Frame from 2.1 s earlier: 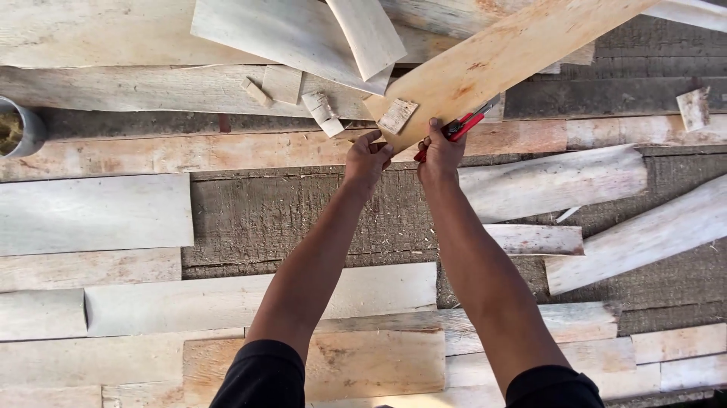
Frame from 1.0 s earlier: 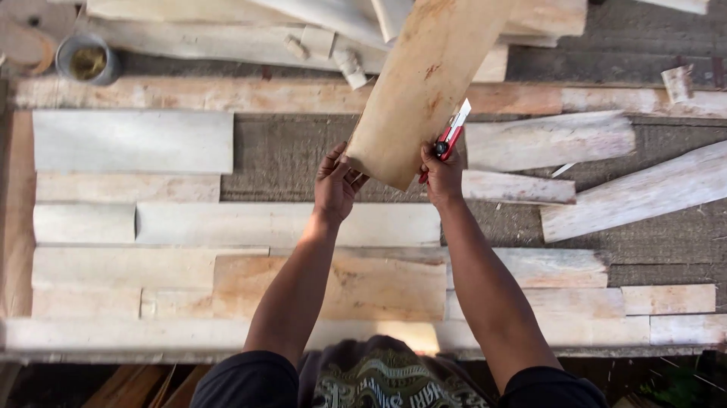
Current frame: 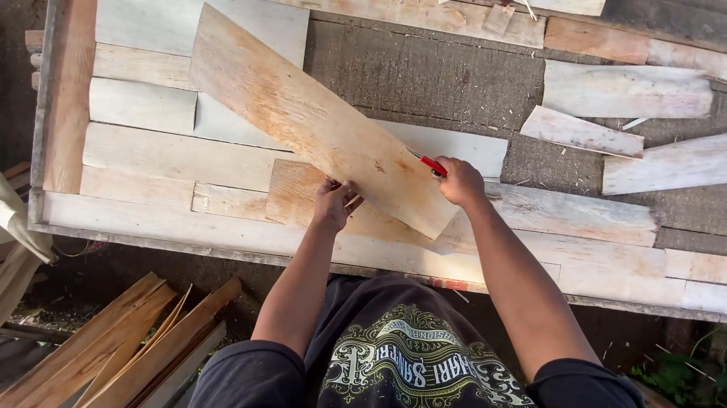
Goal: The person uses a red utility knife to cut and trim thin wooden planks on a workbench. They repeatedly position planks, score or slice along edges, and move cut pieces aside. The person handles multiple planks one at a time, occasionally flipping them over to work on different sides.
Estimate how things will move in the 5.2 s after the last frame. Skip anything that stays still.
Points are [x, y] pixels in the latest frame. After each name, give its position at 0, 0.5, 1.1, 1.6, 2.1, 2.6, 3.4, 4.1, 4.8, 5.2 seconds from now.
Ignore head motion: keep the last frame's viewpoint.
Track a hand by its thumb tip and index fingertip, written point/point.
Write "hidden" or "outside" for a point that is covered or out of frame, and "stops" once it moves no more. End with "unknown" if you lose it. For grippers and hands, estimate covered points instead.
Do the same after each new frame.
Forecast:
red utility knife: [432, 165] [438, 165] [497, 199] [515, 215] [566, 205] [585, 112] [567, 68] [567, 75] [561, 83] [579, 113]
long tan veneer sheet with orange streaks: [318, 125] [319, 135] [272, 151] [259, 149] stops
tan veneer sheet with dark knot: [369, 218] [369, 218] [381, 206] [387, 210] [421, 200] [423, 101] [427, 64] [422, 67] [425, 71] [428, 96]
left hand: [349, 182]/[343, 178] [349, 187]/[343, 184] [302, 175]/[297, 172] [291, 185]/[279, 188] [310, 160]/[305, 168] [306, 75]/[293, 58] [335, 51]/[326, 31] [346, 64]/[330, 39] [340, 56]/[327, 36] [324, 70]/[310, 56]
right hand: [437, 177]/[432, 163] [438, 176]/[437, 164] [482, 202]/[491, 198] [506, 217]/[514, 221] [555, 204]/[555, 211] [559, 114]/[566, 112] [547, 74]/[551, 71] [547, 71]/[551, 69] [543, 84]/[544, 84] [561, 112]/[562, 114]

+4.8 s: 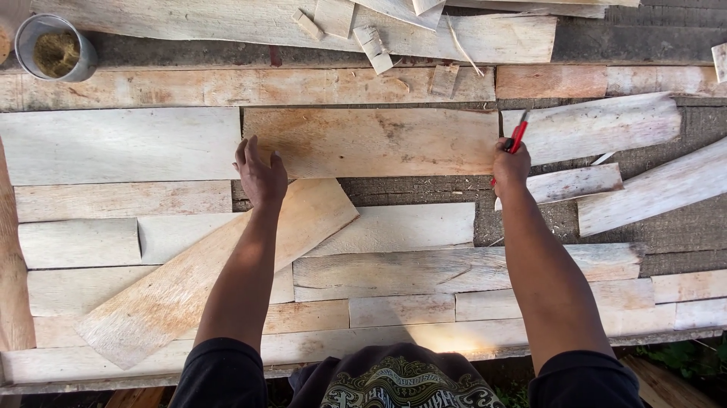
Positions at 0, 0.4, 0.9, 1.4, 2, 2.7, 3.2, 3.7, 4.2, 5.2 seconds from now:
red utility knife: [515, 139] [538, 172] [501, 252] [455, 223] [356, 193] [455, 208] [575, 197] [622, 183] [634, 145] [648, 110]
long tan veneer sheet with orange streaks: [214, 272] [214, 272] [214, 272] [213, 272] [212, 274] [268, 233] [379, 193] [404, 198] [404, 180] [386, 175]
tan veneer sheet with dark knot: [371, 143] [379, 176] [358, 278] [362, 298] stops
wide whitish veneer offcut: [594, 128] [594, 128] [594, 128] [594, 128] [594, 128] [594, 128] [594, 128] [594, 128] [620, 113] [655, 42]
narrow speckled white veneer offcut: [565, 184] [565, 184] [565, 184] [565, 184] [565, 184] [565, 184] [558, 187] [613, 166] [630, 137] [640, 80]
left hand: [275, 156]/[256, 139] [256, 193]/[237, 181] [245, 300]/[232, 297] [224, 286]/[208, 298] [209, 286]/[204, 310] [213, 268]/[221, 253] [325, 230]/[322, 220] [358, 244]/[356, 234] [350, 225]/[352, 217] [335, 222]/[338, 211]
right hand: [496, 142]/[498, 141] [519, 171]/[521, 173] [484, 252]/[488, 257] [440, 227]/[445, 227] [343, 208]/[351, 200] [436, 209]/[438, 210] [544, 195]/[556, 205] [590, 176]/[603, 180] [598, 138]/[617, 158] [634, 88]/[629, 92]

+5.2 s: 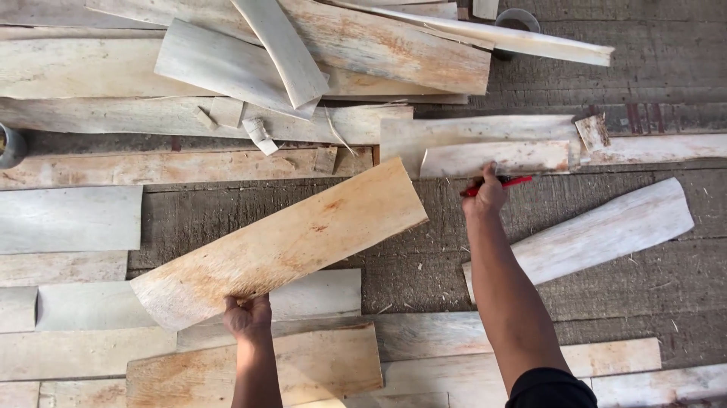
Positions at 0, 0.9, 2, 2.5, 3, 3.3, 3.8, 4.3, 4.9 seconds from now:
red utility knife: [505, 184] [503, 189] [546, 275] [545, 286] [524, 245] [469, 166] [420, 128] [463, 197] [426, 179]
long tan veneer sheet with orange streaks: [282, 244] [256, 254] [320, 257] [319, 258] [326, 245] [274, 231] [275, 229] [308, 225] [283, 209]
wide whitish veneer offcut: [477, 130] [418, 62] [418, 62] [418, 62] [418, 62] [418, 62] hidden hidden hidden
narrow speckled white veneer offcut: [495, 158] [429, 83] stops
long whitish veneer plank: [585, 236] [585, 236] [582, 227] [587, 228] [604, 170] [534, 99] [450, 43] stops
left hand: [226, 290]/[231, 279] [223, 295]/[231, 274] [271, 297]/[279, 286] [270, 300]/[278, 286] [263, 288]/[275, 273] [230, 290]/[238, 270] [216, 281]/[221, 270] [250, 253]/[252, 250] [228, 236]/[242, 242]
right hand: [489, 165]/[488, 168] [483, 177]/[488, 183] [506, 268]/[535, 290] [524, 272]/[536, 284] [501, 223]/[507, 226] [440, 160]/[448, 161] [398, 145]/[397, 136] [443, 206]/[447, 198] [411, 188]/[414, 182]

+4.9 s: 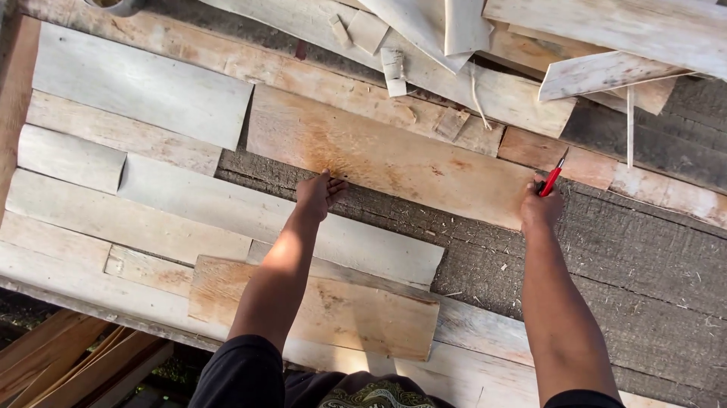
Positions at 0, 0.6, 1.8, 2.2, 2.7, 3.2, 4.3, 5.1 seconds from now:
red utility knife: [550, 180] [546, 181] [535, 203] [513, 207] [517, 207] [520, 209] [532, 206] [531, 205]
long tan veneer sheet with orange streaks: [386, 159] [382, 159] [379, 160] [380, 160] [384, 160] [381, 160] [374, 158] [372, 158]
left hand: [326, 168]/[334, 178] [324, 173]/[327, 182] [376, 177]/[351, 132] [372, 181]/[350, 133] [372, 182]/[349, 132] [372, 184]/[349, 134] [373, 179]/[352, 128] [375, 179]/[352, 126]
right hand: [528, 184]/[533, 178] [521, 184]/[529, 177] [523, 199]/[535, 195] [504, 211]/[520, 196] [504, 210]/[521, 198] [504, 212]/[521, 202] [511, 206]/[521, 203] [511, 206]/[520, 199]

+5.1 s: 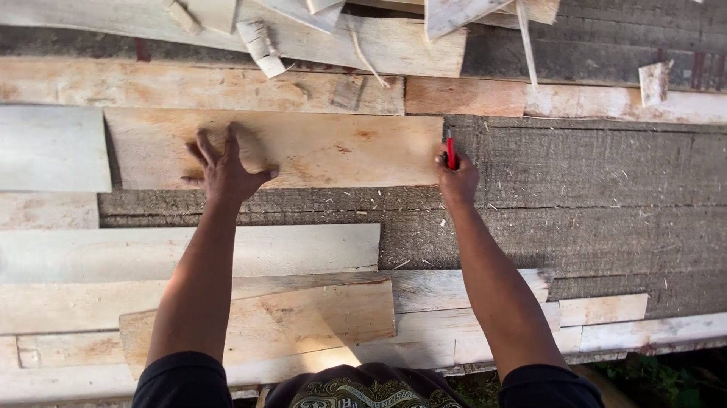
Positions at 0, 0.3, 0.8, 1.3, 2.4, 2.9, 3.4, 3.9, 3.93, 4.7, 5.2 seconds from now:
red utility knife: [450, 152] [456, 152] [540, 103] [554, 78] [584, 89] [441, 156] [421, 162] [450, 156] [458, 154] [518, 119] [542, 119]
long tan veneer sheet with orange streaks: [276, 148] [268, 148] [258, 147] [258, 147] [258, 147] [275, 148] [271, 151] [268, 150] stops
thin white wood sliver: [527, 43] [527, 43] [527, 43] [545, 35] [652, 18] stops
left hand: [276, 175]/[229, 124] [291, 166]/[257, 116] [444, 148]/[442, 104] [529, 104]/[547, 60] [487, 128]/[494, 110] [381, 178]/[339, 135] [378, 182]/[337, 135] [384, 173]/[343, 130] [392, 169]/[352, 125] [454, 140]/[434, 96] [448, 141]/[425, 99]
right hand: [431, 158]/[439, 149] [439, 154]/[444, 145] [524, 96]/[530, 91] [527, 78]/[527, 80] [568, 81]/[569, 77] [427, 173]/[439, 160] [419, 182]/[429, 167] [432, 170]/[439, 161] [442, 164]/[449, 157] [504, 129]/[517, 118] [521, 125]/[528, 114]

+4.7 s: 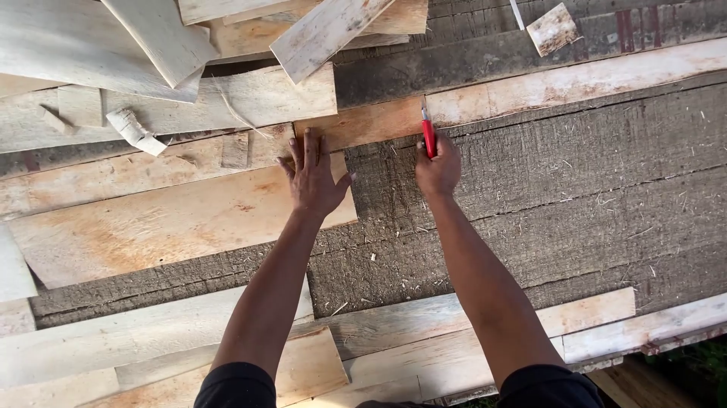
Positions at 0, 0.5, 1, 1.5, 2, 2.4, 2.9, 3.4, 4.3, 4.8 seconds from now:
red utility knife: [428, 134] [448, 131] [449, 133] [455, 134] [447, 135] [449, 136] [445, 146] [446, 143] [456, 142] [450, 138]
long tan veneer sheet with orange streaks: [182, 222] [182, 219] [183, 219] [185, 222] [183, 221] [188, 221] [208, 222] [212, 221] [209, 216] [216, 214]
left hand: [355, 176]/[324, 135] [353, 176]/[319, 139] [318, 176]/[294, 146] [314, 188]/[280, 158] [313, 185]/[283, 163] [311, 184]/[285, 165] [311, 184]/[285, 163] [315, 181]/[286, 161] [312, 183]/[298, 149] [311, 177]/[299, 140]
right hand: [417, 147]/[427, 133] [428, 142]/[432, 129] [429, 143]/[432, 131] [433, 142]/[436, 133] [432, 141]/[436, 145] [433, 145]/[437, 146] [431, 156]/[431, 154] [433, 154]/[433, 149] [441, 145]/[444, 131] [432, 147]/[430, 143]

